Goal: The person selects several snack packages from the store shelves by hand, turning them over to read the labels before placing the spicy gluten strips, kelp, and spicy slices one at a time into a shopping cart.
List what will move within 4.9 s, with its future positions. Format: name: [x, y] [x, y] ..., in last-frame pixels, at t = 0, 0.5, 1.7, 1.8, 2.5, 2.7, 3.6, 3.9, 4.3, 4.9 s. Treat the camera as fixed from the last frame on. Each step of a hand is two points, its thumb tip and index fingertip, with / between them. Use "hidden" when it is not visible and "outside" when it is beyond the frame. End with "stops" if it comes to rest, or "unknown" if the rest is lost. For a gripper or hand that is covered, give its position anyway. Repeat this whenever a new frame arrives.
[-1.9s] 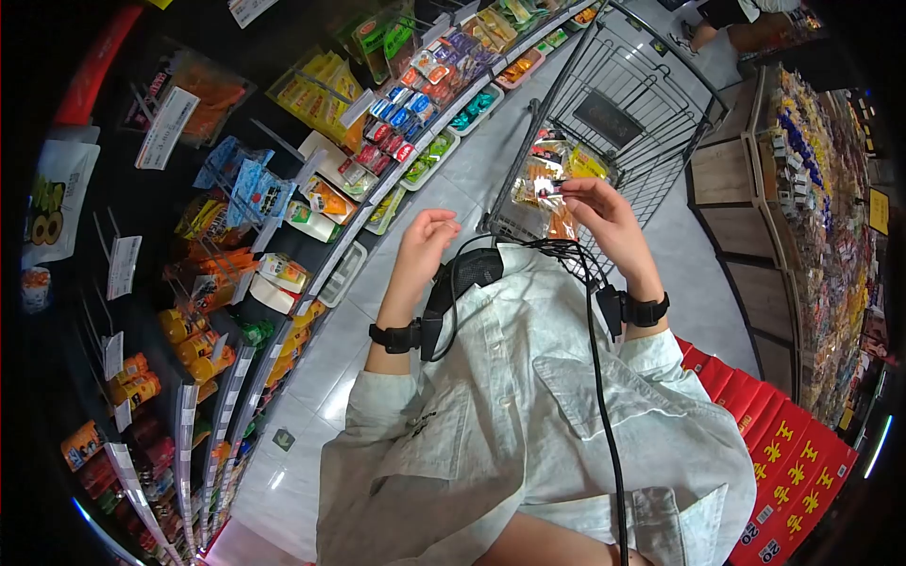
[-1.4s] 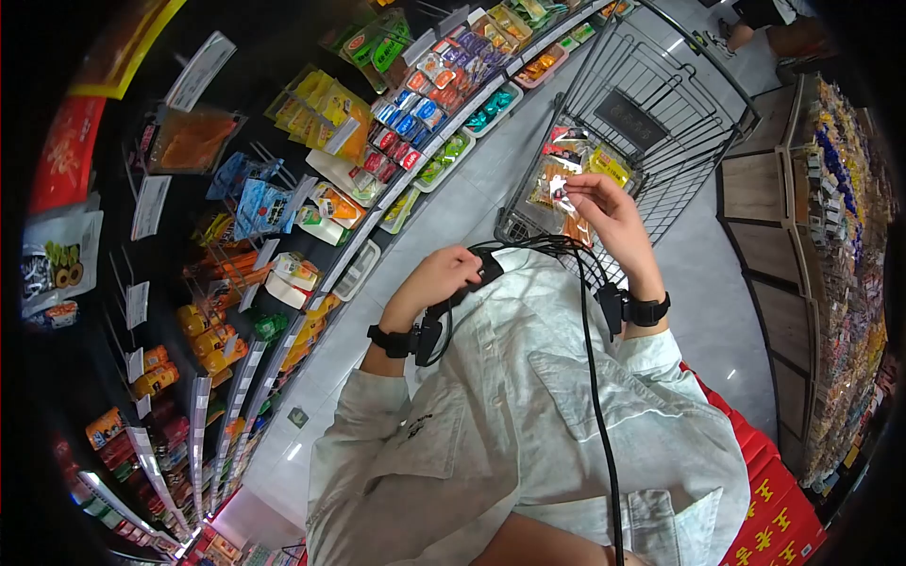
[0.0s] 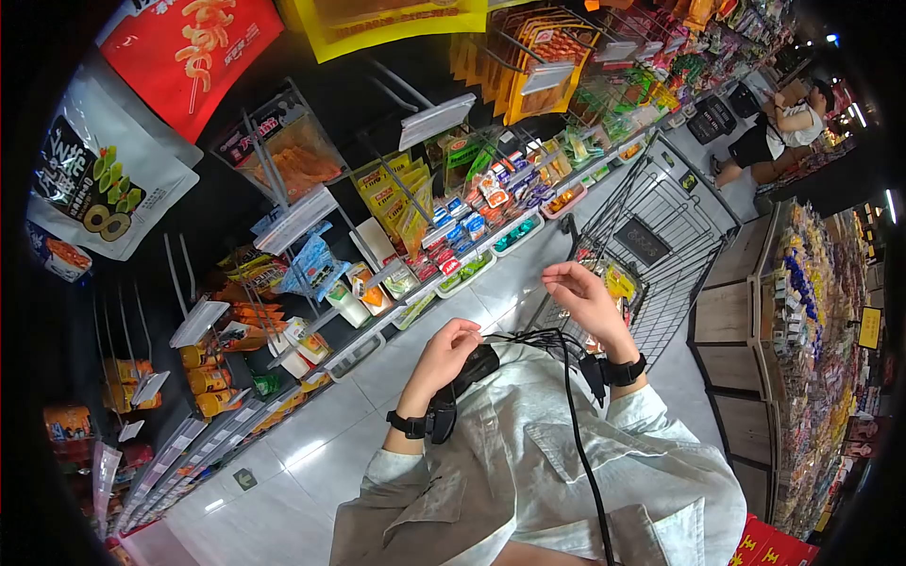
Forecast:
yellow-edged spicy gluten strip pack: [545, 65] [545, 65] [529, 102] [531, 109] [564, 209] [571, 241] [623, 304] [619, 285] stops
left hand: [476, 338]/[479, 330] [487, 289]/[489, 283] [534, 120]/[526, 115] [537, 126]/[531, 123] [535, 222]/[531, 218] [542, 270]/[541, 259] [590, 289]/[590, 278] [520, 309]/[524, 299] [493, 356]/[495, 359] [482, 357]/[485, 349]
right hand: [552, 289]/[547, 276] [560, 249]/[556, 237] [573, 114]/[568, 108] [580, 118]/[574, 111] [594, 235]/[599, 222] [592, 278]/[603, 259] [660, 331]/[670, 326] [599, 322]/[595, 307] [556, 369]/[544, 364] [541, 355]/[540, 352]

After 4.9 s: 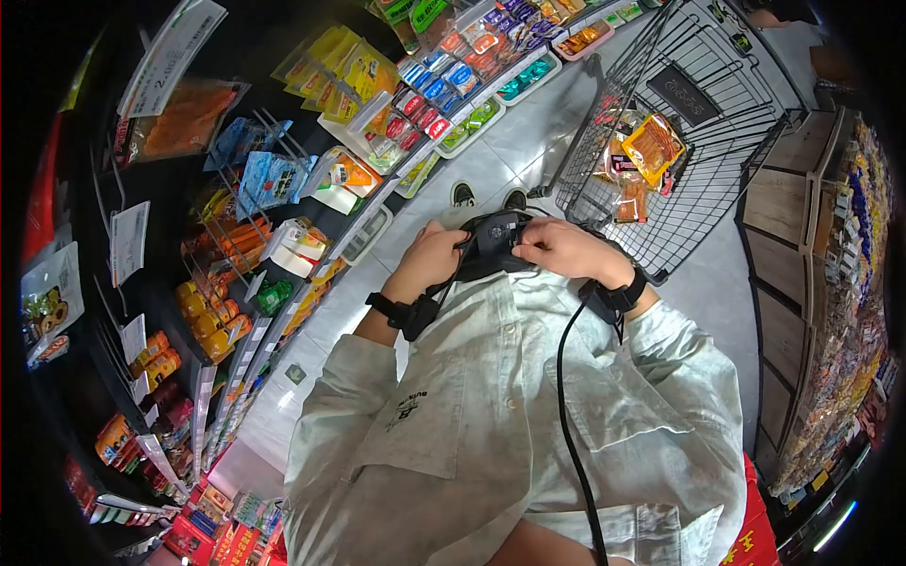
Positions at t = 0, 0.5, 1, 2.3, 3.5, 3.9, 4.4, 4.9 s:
left hand: [457, 250]/[463, 238] [461, 246]/[463, 243] [464, 249]/[465, 244] [491, 225]/[458, 208] [428, 150]/[427, 140] outside outside outside
right hand: [519, 257]/[523, 249] [525, 260]/[520, 224] [530, 266]/[522, 224] [512, 244]/[507, 224] [511, 61]/[499, 49] outside outside outside

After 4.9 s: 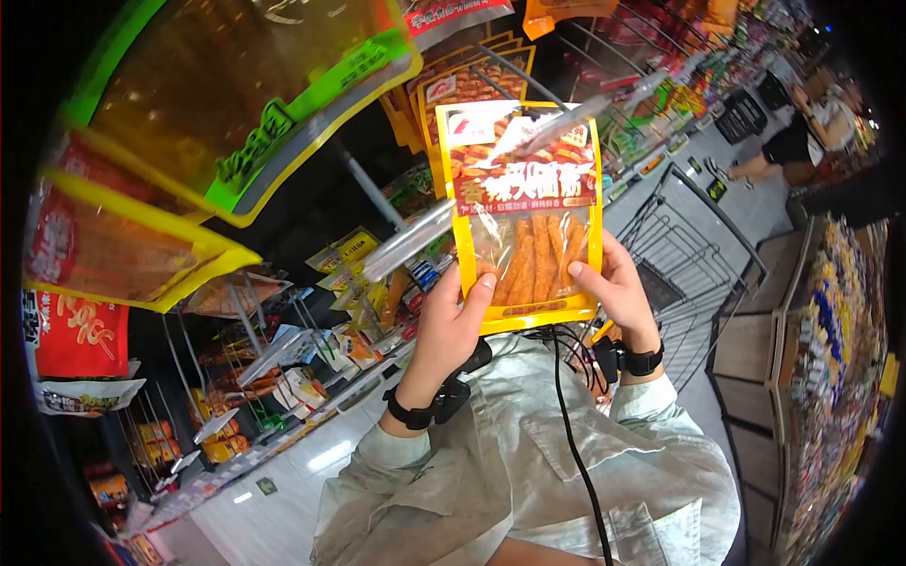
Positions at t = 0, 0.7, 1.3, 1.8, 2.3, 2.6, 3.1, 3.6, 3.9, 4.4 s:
yellow-edged spicy gluten strip pack: [524, 215] [546, 323] [645, 350] [588, 356] [588, 356] [588, 356] [588, 356] hidden hidden hidden
yellow-edged spicy gluten strip pack: [478, 88] [478, 88] [478, 88] [478, 88] [478, 88] [478, 88] [478, 88] [482, 131] [494, 157] [493, 290]
left hand: [488, 280]/[491, 273] [490, 394]/[493, 386] [600, 420]/[624, 374] [567, 414]/[587, 373] [476, 387]/[482, 354] [465, 318]/[461, 290] [455, 197]/[426, 172] [452, 199]/[441, 189] [469, 223]/[461, 214] [453, 334]/[454, 322]
right hand: [569, 267]/[567, 230] [553, 403]/[560, 387] [653, 412]/[668, 397] [648, 406]/[656, 394] [566, 362]/[567, 347] [540, 291]/[537, 275] [539, 184]/[540, 153] [522, 180]/[518, 161] [534, 208]/[526, 180] [537, 344]/[543, 307]

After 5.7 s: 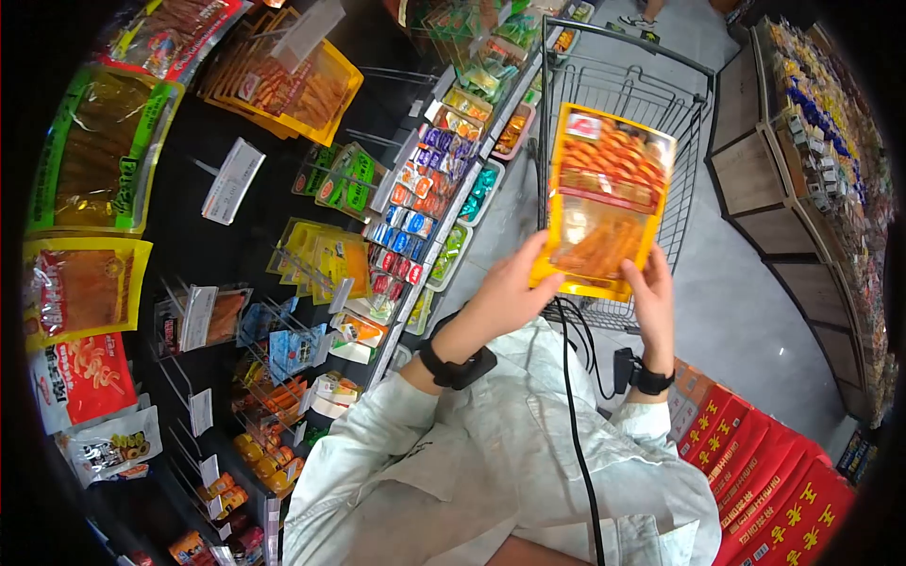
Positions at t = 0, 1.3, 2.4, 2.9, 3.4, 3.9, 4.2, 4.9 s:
yellow pack of orange spicy slices: [340, 263] [340, 263] [340, 268] [360, 279] [378, 279] [421, 303] [460, 321] [504, 308]
left hand: [555, 279]/[549, 235] [362, 386]/[349, 368] [308, 300]/[303, 301] [306, 299]/[325, 300] [311, 324]/[340, 315] [368, 368]/[376, 358] [390, 399]/[386, 396] [409, 411]/[384, 377]
right hand: [627, 263]/[636, 236] [402, 332]/[396, 320] [326, 255]/[313, 242] [345, 255]/[338, 250] [344, 263]/[354, 269] [402, 317]/[400, 312] [432, 355]/[429, 333] [498, 378]/[491, 345]

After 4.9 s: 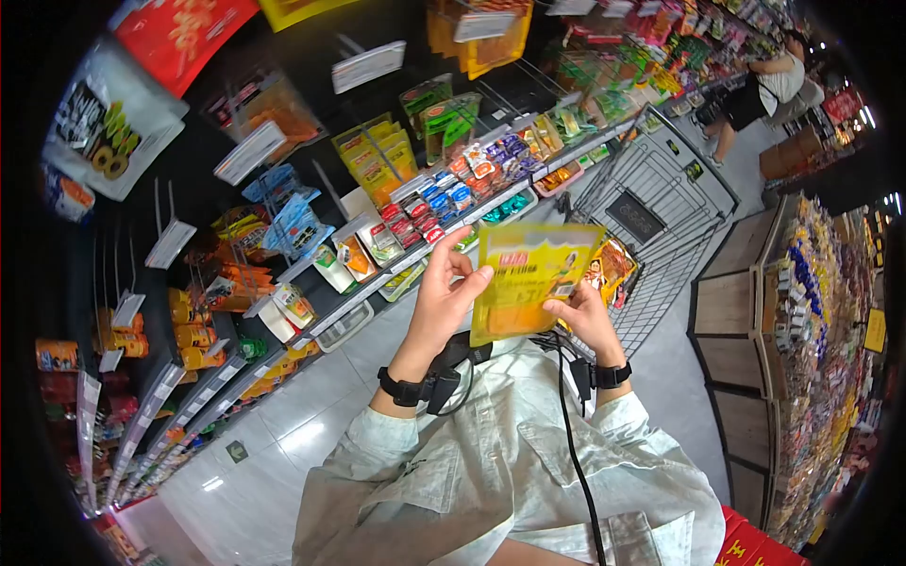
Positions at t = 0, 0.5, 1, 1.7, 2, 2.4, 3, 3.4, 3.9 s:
yellow pack of orange spicy slices: [529, 280] [564, 255] [611, 274] [590, 280] stops
left hand: [490, 274]/[477, 236] [569, 302]/[568, 292] [616, 308]/[612, 288] [548, 311]/[545, 299] [496, 315]/[498, 304] [391, 325]/[399, 314] [324, 322]/[330, 315] [283, 236]/[288, 229] [272, 164]/[253, 161]
right hand: [547, 303]/[549, 275] [606, 297]/[604, 276] [644, 316]/[648, 297] [591, 295]/[589, 285] [553, 296]/[551, 283] [470, 304]/[467, 291] [378, 274]/[377, 266] [336, 188]/[331, 179] [317, 135]/[315, 111]

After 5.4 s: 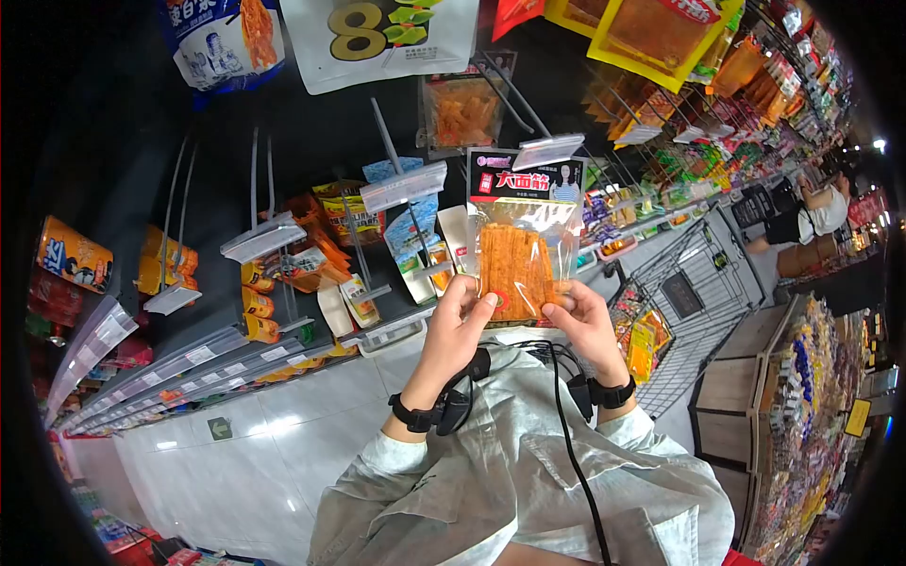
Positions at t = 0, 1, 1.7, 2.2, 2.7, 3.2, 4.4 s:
clear gluten pack with black top: [521, 238] [668, 308] [732, 355] hidden hidden hidden hidden
left hand: [492, 295]/[486, 293] [634, 342]/[628, 338] [700, 376]/[701, 349] [684, 363]/[683, 349] [623, 346]/[621, 333] [553, 336]/[552, 325] [348, 160]/[326, 127]
right hand: [547, 307]/[544, 288] [659, 361]/[659, 347] [713, 387]/[719, 375] [696, 371]/[699, 360] [657, 347]/[658, 333] [613, 342]/[612, 325] [474, 155]/[493, 64]

